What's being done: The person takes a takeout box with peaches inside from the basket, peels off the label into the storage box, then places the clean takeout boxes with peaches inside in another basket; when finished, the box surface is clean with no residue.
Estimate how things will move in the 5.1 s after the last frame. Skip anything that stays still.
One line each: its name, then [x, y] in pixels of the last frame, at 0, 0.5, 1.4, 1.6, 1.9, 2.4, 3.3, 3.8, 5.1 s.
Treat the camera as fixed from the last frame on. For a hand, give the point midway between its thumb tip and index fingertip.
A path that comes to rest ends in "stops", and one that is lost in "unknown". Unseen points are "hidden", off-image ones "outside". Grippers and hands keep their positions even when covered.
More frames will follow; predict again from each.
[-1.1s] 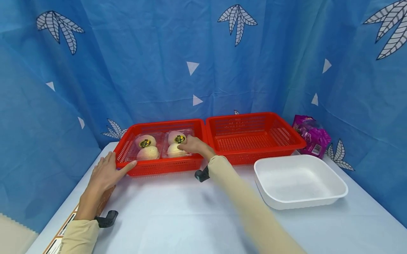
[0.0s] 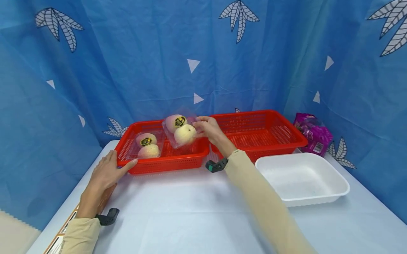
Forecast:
clear plastic box of two peaches: [181, 129] [197, 161] [208, 188] stops
black and yellow sticker label: [180, 121] [201, 154] [210, 178] [209, 176] [209, 176] [209, 174] [274, 180] stops
left hand: [121, 156] [121, 156] [186, 175] [196, 184] stops
right hand: [193, 122] [217, 144] [220, 168] [216, 171] [209, 176] [211, 169] [274, 178] [277, 180] [220, 167]

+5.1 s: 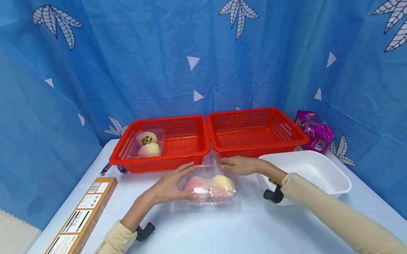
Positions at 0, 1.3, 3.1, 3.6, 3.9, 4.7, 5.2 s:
clear plastic box of two peaches: [210, 187] [255, 155] [263, 131] stops
clear plastic box of two peaches: [148, 144] [148, 144] [148, 144] [148, 144] [148, 144] [153, 143] [157, 131]
black and yellow sticker label: [146, 140] [146, 140] [146, 140] [146, 140] [146, 140] [150, 139] [155, 125]
left hand: [196, 182] [207, 144] [191, 141] [126, 150] stops
right hand: [221, 166] [280, 151] [272, 131] [203, 127] [170, 138] [160, 143] [171, 125]

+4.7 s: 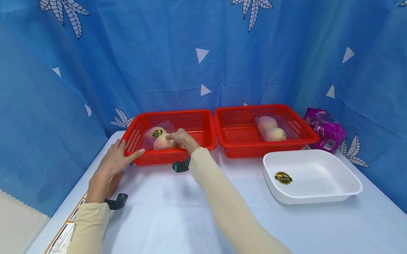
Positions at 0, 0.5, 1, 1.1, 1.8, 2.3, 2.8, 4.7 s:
clear plastic box of two peaches: [160, 138] [165, 125] [195, 156] [203, 168] [217, 181] stops
black and yellow sticker label: [157, 133] [163, 119] [199, 152] [207, 165] [219, 173] [219, 173] [226, 161] [312, 177]
left hand: [131, 145] [130, 146] [132, 145] [135, 143] [205, 177] stops
right hand: [166, 137] [178, 120] [216, 141] [222, 151] [233, 163] [221, 170] [229, 158] [290, 164]

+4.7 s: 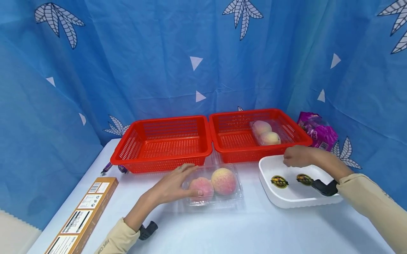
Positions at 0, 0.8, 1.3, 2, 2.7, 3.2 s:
clear plastic box of two peaches: [213, 186] [213, 187] [214, 193] [241, 196] [252, 124] [242, 125]
left hand: [200, 181] [200, 181] [199, 183] [199, 166] [216, 144] [217, 144]
right hand: [285, 167] [221, 170] [229, 182] [257, 184] [271, 123] [251, 119]

